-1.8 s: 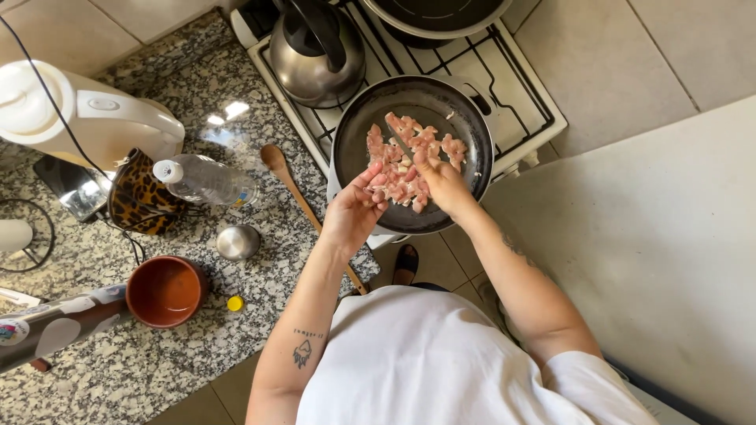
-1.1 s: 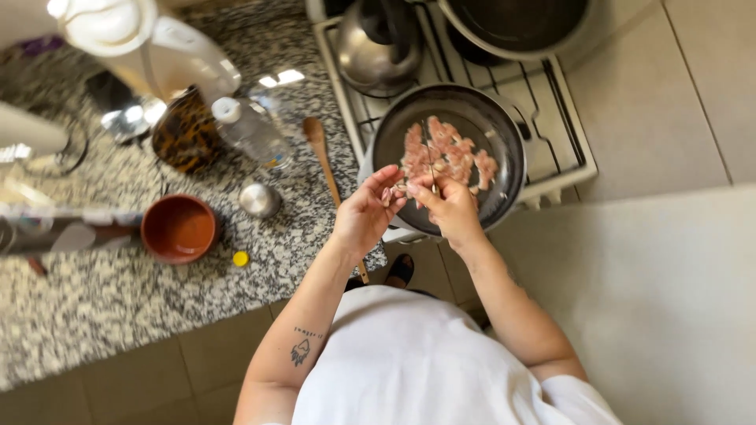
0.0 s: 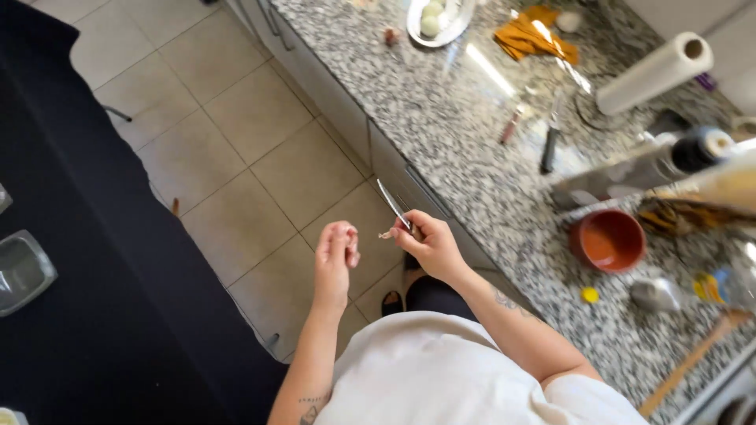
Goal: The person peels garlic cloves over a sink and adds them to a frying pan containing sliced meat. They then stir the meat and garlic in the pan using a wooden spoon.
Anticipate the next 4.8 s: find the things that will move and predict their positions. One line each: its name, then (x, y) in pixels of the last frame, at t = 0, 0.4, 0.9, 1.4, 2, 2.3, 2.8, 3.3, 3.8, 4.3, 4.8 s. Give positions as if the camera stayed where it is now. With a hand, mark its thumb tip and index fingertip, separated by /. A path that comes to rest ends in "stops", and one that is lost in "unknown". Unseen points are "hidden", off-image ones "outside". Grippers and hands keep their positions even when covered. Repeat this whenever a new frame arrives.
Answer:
small paring knife: (396, 207) (381, 67) outside outside outside outside outside outside outside outside outside
left hand: (341, 227)/(355, 232) (288, 100)/(297, 105) outside outside outside outside outside outside outside outside outside
right hand: (394, 233)/(397, 233) (366, 68)/(369, 68) outside outside outside outside outside outside outside outside outside

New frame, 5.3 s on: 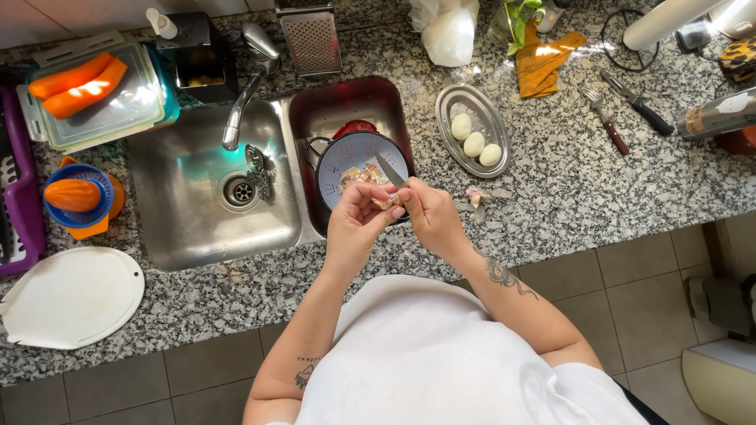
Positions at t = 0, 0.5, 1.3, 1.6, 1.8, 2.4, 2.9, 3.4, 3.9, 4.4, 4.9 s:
small paring knife: (393, 175) (393, 184) (401, 166) (398, 177) (395, 187) (406, 181) (382, 190) (378, 188) (376, 183) (390, 159) (370, 185)
small garlic clove: (386, 202) (383, 204) (358, 195) (369, 197) (375, 199) (381, 191) (383, 200) (382, 199) (377, 197) (348, 186) (368, 197)
left hand: (402, 210)/(386, 198) (400, 205)/(381, 198) (367, 195)/(342, 191) (371, 198)/(350, 196) (373, 196)/(358, 192) (386, 192)/(385, 181) (379, 202)/(375, 200) (378, 203)/(382, 200) (383, 206)/(376, 196) (357, 191)/(347, 173) (375, 199)/(370, 188)
right hand: (406, 186)/(409, 208) (406, 195)/(408, 212) (399, 181)/(408, 189) (382, 200)/(384, 186) (383, 199)/(384, 192) (388, 192)/(387, 188) (388, 203)/(405, 195) (391, 198)/(408, 203) (386, 191)/(406, 206) (377, 185)/(392, 179) (375, 198)/(396, 198)

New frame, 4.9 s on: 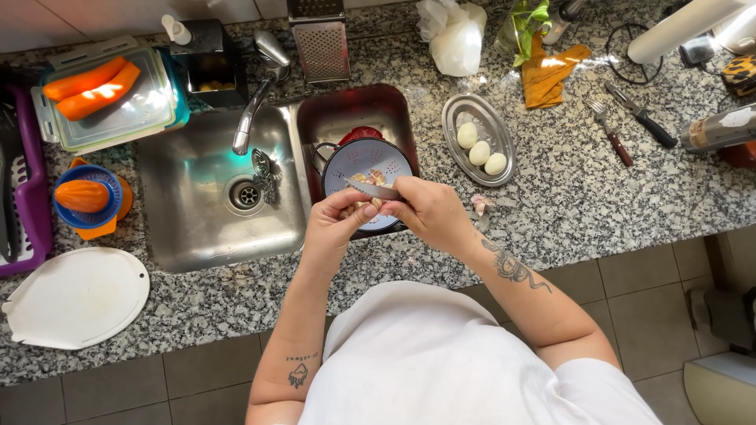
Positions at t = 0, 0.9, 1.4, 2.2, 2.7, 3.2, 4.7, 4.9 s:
small paring knife: (378, 191) (377, 201) (377, 205) (380, 204) (381, 201) (394, 163) (381, 189) (380, 184)
left hand: (383, 206)/(378, 195) (387, 215)/(389, 203) (387, 219)/(389, 210) (381, 208)/(386, 190) (371, 195)/(373, 183) (366, 192)/(366, 179) (394, 209)/(385, 197) (386, 203)/(382, 191)
right hand: (382, 205)/(403, 205) (384, 219)/(408, 207) (385, 224)/(407, 208) (387, 212)/(412, 209) (388, 208)/(408, 217) (391, 189)/(393, 179) (393, 201)/(405, 212) (395, 192)/(405, 212)

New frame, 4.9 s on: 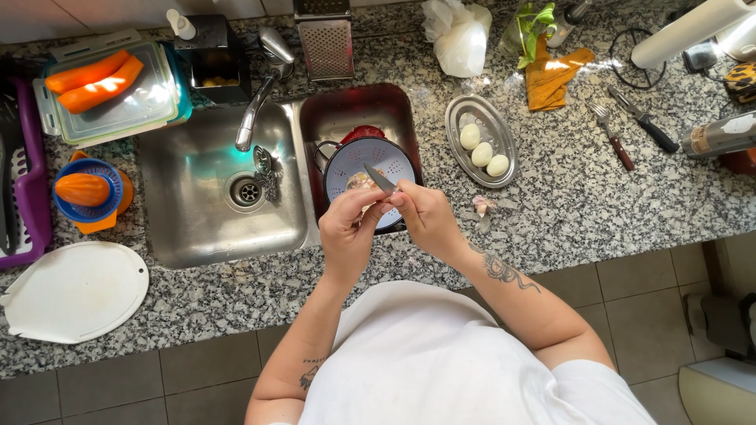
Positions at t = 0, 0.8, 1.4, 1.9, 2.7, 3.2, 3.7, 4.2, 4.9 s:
small paring knife: (384, 183) (396, 168) (373, 191) (389, 176) (524, 162) (405, 191) (389, 203) (394, 222) (392, 220)
small garlic clove: (385, 199) (361, 192) (369, 199) (356, 188) (523, 184) (546, 183) stops
larger garlic clove: hidden hidden hidden hidden (367, 204) (389, 202) (382, 221) (390, 232) (391, 230)
left hand: (390, 203)/(386, 191) (357, 191)/(371, 187) (369, 198)/(377, 204) (351, 187)/(366, 187) (371, 208)/(376, 174) (381, 205)/(380, 175) (394, 233)/(368, 194) (404, 242)/(380, 217) (401, 236)/(377, 224)
right hand: (398, 192)/(408, 212) (388, 178)/(400, 186) (380, 203)/(397, 204) (386, 182)/(396, 188) (503, 179)/(509, 176) (400, 205)/(414, 215) (391, 220)/(405, 227) (400, 231)/(412, 235) (404, 228)/(418, 230)

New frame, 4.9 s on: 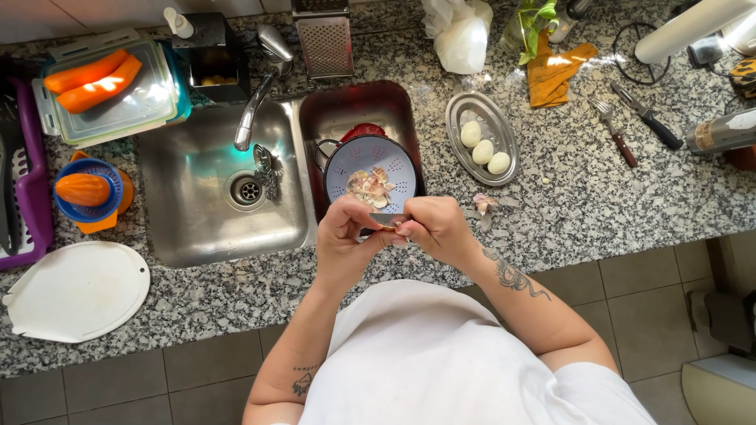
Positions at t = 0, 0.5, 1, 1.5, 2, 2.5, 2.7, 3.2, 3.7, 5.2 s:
small paring knife: (390, 218) (388, 208) (390, 189) (388, 198) (385, 204) (383, 209) (387, 204) (388, 201) (389, 192) (390, 169)
larger garlic clove: (389, 229) (388, 221) (392, 208) (385, 211) (386, 217) (382, 220) (386, 217) (384, 212) (388, 206) (361, 202)
left hand: (398, 235)/(375, 223) (400, 225)/(373, 220) (391, 218)/(386, 193) (388, 213)/(384, 203) (389, 220)/(382, 209) (390, 217)/(385, 207) (388, 218)/(382, 210) (389, 214)/(381, 212) (395, 213)/(383, 203) (360, 203)/(364, 192)
right hand: (401, 227)/(416, 229) (397, 217)/(415, 220) (399, 196)/(411, 210) (389, 217)/(414, 213) (390, 222)/(414, 218) (390, 222)/(412, 219) (390, 223)/(413, 216) (395, 215)/(416, 214) (396, 204)/(419, 210) (391, 186)/(403, 192)

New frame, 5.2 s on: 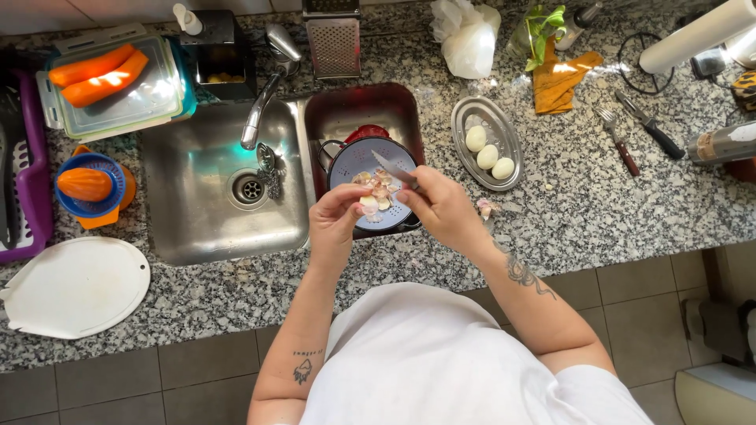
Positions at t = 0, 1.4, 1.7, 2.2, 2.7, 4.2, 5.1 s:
small paring knife: (397, 171) (384, 199) (382, 201) (387, 198) (390, 187) (614, 292) outside
larger garlic clove: (367, 203) (383, 212) (386, 216) (387, 214) (389, 206) hidden hidden
left hand: (366, 204)/(370, 194) (391, 216)/(382, 200) (392, 213)/(381, 204) (389, 215)/(378, 210) (400, 208)/(383, 206) (561, 210)/(561, 199) outside
right hand: (397, 188)/(409, 195) (388, 222)/(410, 212) (391, 222)/(412, 218) (397, 215)/(406, 223) (401, 199)/(406, 219) (606, 293)/(603, 311) outside

